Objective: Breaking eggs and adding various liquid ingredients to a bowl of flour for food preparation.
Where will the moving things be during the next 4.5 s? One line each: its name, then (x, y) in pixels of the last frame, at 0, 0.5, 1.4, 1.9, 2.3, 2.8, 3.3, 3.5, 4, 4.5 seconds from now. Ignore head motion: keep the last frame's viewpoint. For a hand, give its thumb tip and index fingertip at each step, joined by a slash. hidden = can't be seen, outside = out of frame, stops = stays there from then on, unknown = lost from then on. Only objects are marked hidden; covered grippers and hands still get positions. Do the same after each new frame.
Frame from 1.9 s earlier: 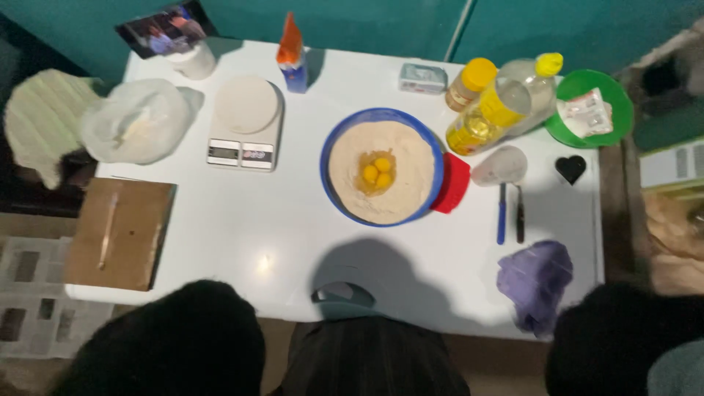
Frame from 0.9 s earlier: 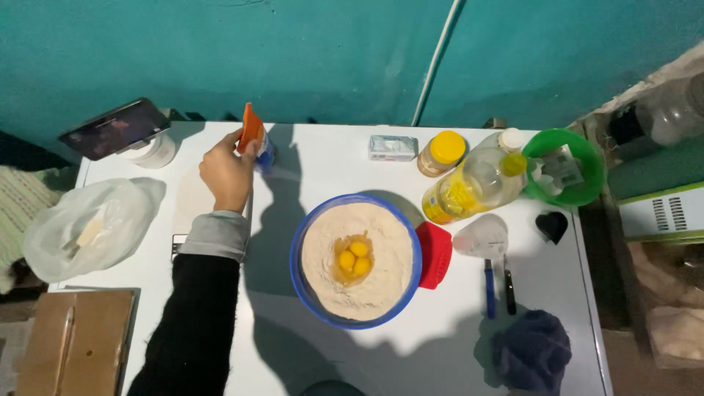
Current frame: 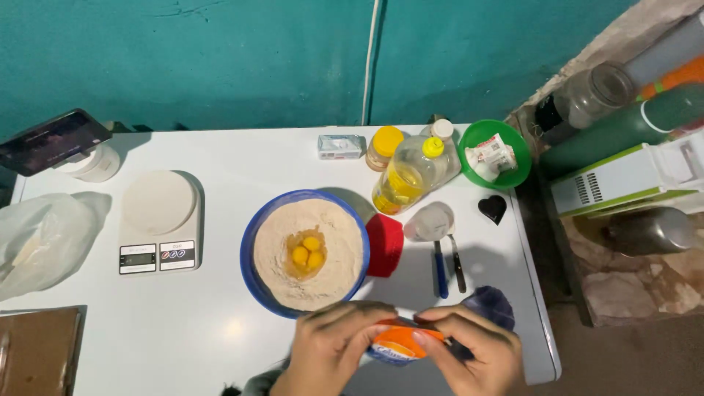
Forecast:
orange and blue salt bag: (403, 341) (499, 226) (486, 208) stops
oil bottle with yellow cap: (407, 178) (407, 178) (407, 178) (410, 184) (415, 168) (335, 263) (213, 340) (188, 356) (209, 318) (198, 302)
left hand: (382, 325)/(386, 306) (317, 337)/(324, 327) (302, 331)/(312, 325) (302, 336)/(308, 326) (292, 336)/(299, 325) (293, 351)/(232, 277) unknown
right hand: (423, 338)/(428, 327) (515, 225)/(524, 225) (500, 208)/(519, 202) (391, 198)/(445, 154) (396, 177)/(456, 135) (296, 332)/(381, 201) (307, 344)/(339, 262) (361, 290)/(387, 271) (363, 278)/(365, 264) (385, 193)/(394, 182)

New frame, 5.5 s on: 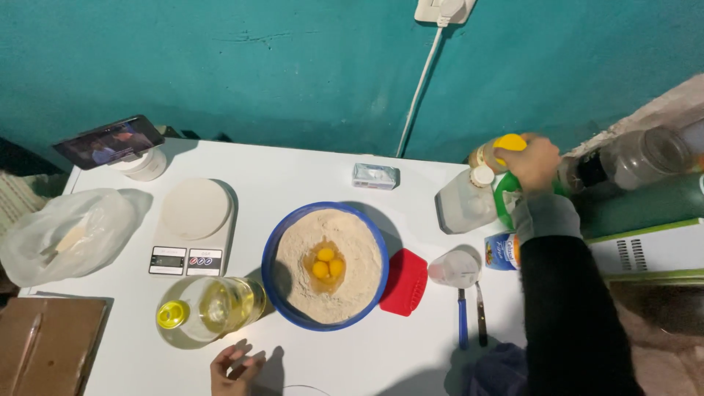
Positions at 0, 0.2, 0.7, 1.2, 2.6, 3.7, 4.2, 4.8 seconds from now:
jar with yellow lid: (498, 152) (489, 161) (480, 173) stops
translucent plastic jug: (466, 201) (466, 201) (466, 201) (454, 204) (324, 356) (283, 381) (281, 379) (290, 382)
white screw cap: (482, 175) (482, 175) (482, 175) (478, 173) (352, 326) (315, 368) (316, 357) (339, 341)
left hand: (258, 360)/(228, 349) (261, 365)/(243, 352) (284, 366)/(279, 350) (294, 378)/(290, 363) outside/(272, 371) outside/(250, 352) outside/(244, 351) outside/(255, 356)
right hand: (495, 151)/(520, 138) (483, 162)/(501, 152) (403, 159)/(406, 148) (454, 180)/(494, 173) (339, 395)/(349, 381) outside/(296, 370) outside/(289, 369) (356, 365)/(332, 367)

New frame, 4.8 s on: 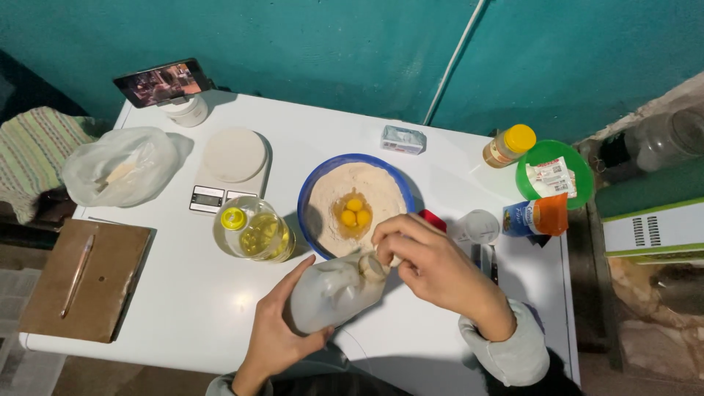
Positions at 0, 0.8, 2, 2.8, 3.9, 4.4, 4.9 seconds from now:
translucent plastic jug: (332, 294) (311, 299) (323, 274) (322, 273) (324, 269) (329, 269) (331, 269)
white screw cap: (386, 253) hidden (427, 286) (388, 239) (375, 240) stops
blue bowl of flour and eggs: (356, 209) (358, 211) (369, 235) stops
left hand: (328, 331)/(313, 258) (312, 337)/(286, 275) (323, 311)/(293, 250) (319, 311)/(299, 257) (330, 310)/(329, 255) (333, 311)/(336, 256) (333, 310)/(337, 255)
right hand: (404, 267)/(387, 263) (403, 237)/(398, 253) (417, 299)/(419, 276) (382, 253)/(394, 228) (367, 255)/(380, 228) stops

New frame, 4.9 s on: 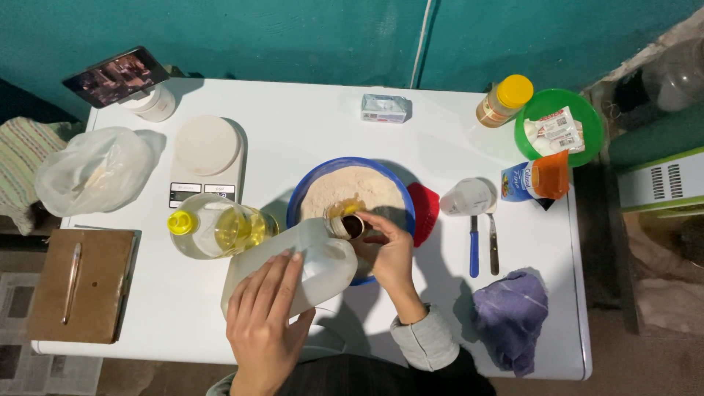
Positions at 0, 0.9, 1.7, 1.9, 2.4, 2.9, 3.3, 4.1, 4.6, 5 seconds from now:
translucent plastic jug: (295, 268) (292, 269) (293, 272) (280, 276) (269, 296) (291, 313) stops
white screw cap: (351, 227) (350, 227) (351, 225) (356, 220) (365, 216) (346, 206) (339, 188) (348, 197) (346, 208) (339, 206)
left hand: (305, 309)/(297, 255) (305, 310)/(296, 256) (307, 304)/(253, 264) (300, 309)/(238, 278) (289, 328)/(229, 299) (300, 344)/(256, 308) (298, 346)/(257, 309) (300, 342)/(260, 305) stops
right hand: (349, 241)/(357, 213) (347, 243)/(355, 214) (350, 241)/(357, 212) (362, 239)/(364, 209) (365, 228)/(371, 201) (362, 221)/(348, 208) (345, 213)/(333, 206) (357, 219)/(342, 212) (361, 217)/(353, 208) (356, 215)/(343, 207)

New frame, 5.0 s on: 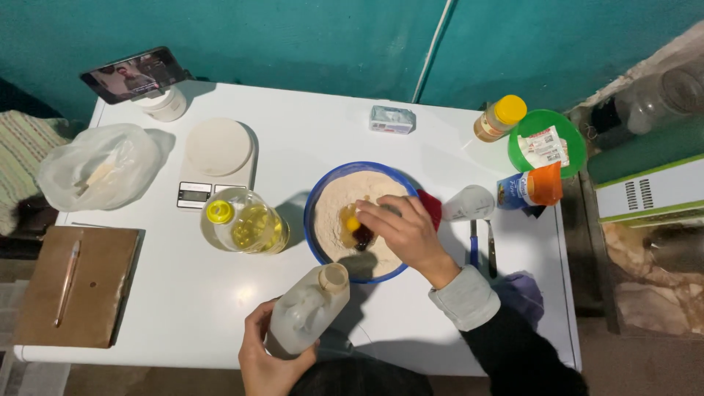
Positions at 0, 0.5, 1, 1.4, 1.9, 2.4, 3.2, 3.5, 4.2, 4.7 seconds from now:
translucent plastic jug: (307, 310) (306, 308) (304, 310) (304, 309) (305, 309) (304, 309) (333, 265) (326, 210) (309, 188) (307, 186)
white screw cap: (361, 208) (363, 204) (381, 195) (374, 202) (389, 195) (375, 203) (393, 217) (397, 214) (386, 202) (385, 201)
left hand: (316, 341)/(276, 303) (315, 339)/(276, 301) (314, 337)/(275, 300) (315, 337)/(275, 301) (314, 339)/(274, 301) (312, 337)/(273, 302) (325, 301)/(288, 254) (334, 243)/(307, 208) (312, 227)/(313, 199) (304, 227)/(317, 200)
right hand: (376, 217)/(365, 209) (380, 218)/(366, 208) (378, 218)/(366, 207) (379, 222)/(364, 210) (385, 209)/(377, 198) (395, 210)/(383, 198) (389, 234)/(402, 207) (390, 230)/(407, 205) (381, 220)/(397, 190) (383, 221)/(396, 188)

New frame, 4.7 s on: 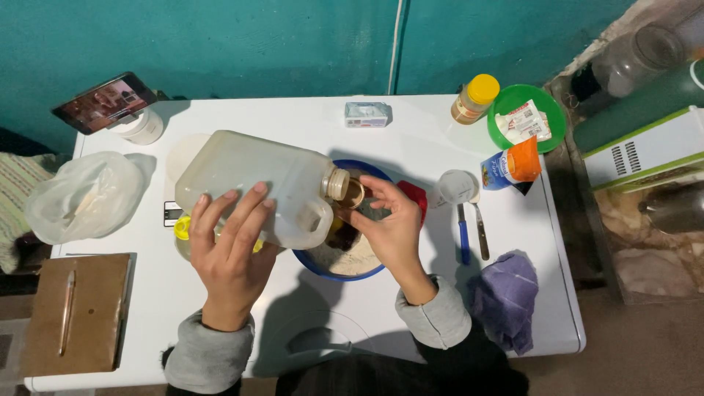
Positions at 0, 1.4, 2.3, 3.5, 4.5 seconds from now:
translucent plastic jug: (260, 189) (259, 190) (260, 190) (256, 286) (290, 314)
white screw cap: (350, 194) (348, 197) (348, 196) (346, 204) (328, 216)
left hand: (265, 230)/(268, 202) (263, 226)/(272, 204) (264, 225)/(271, 203) (268, 320)/(213, 285) (290, 352)/(253, 308)
right hand: (350, 214)/(360, 179) (347, 215)/(357, 183) (346, 215)/(358, 182) (355, 215)/(342, 203) (327, 234)/(327, 206)

